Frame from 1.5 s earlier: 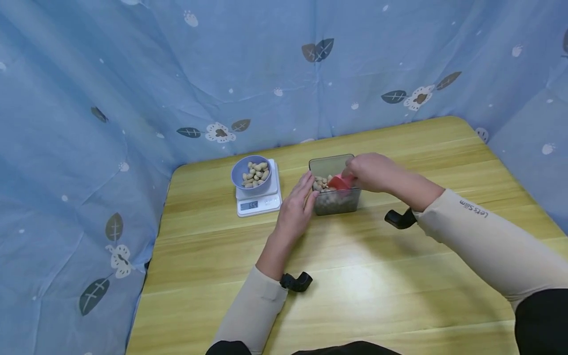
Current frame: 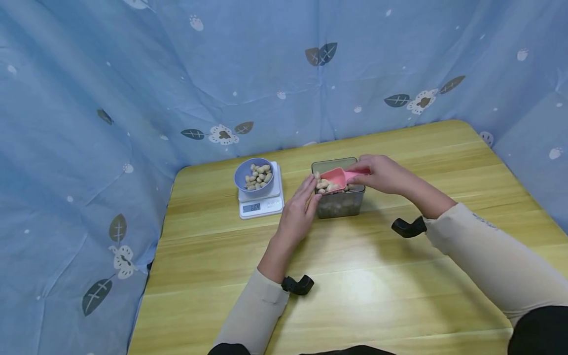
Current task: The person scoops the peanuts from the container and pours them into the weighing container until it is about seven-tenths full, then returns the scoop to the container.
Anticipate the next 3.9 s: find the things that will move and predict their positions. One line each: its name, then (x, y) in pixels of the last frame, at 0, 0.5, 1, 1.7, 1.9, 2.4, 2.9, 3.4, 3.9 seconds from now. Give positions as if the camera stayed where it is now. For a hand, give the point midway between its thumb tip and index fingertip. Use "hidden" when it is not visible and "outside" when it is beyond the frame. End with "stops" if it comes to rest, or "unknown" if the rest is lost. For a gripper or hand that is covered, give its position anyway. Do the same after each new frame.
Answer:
pink plastic scoop: (338, 179) (345, 178) (346, 177) (345, 172) (339, 163) (289, 153) (267, 166) (271, 163) (307, 158)
scoopful of peanuts: (324, 184) (330, 183) (331, 181) (331, 176) (325, 166) (277, 156) (260, 174) hidden hidden
left hand: (317, 186) (316, 186) (313, 184) (241, 180) stops
right hand: (344, 178) (356, 176) (357, 175) (354, 169) (348, 161) (298, 151) (270, 166) (275, 162) (316, 159)

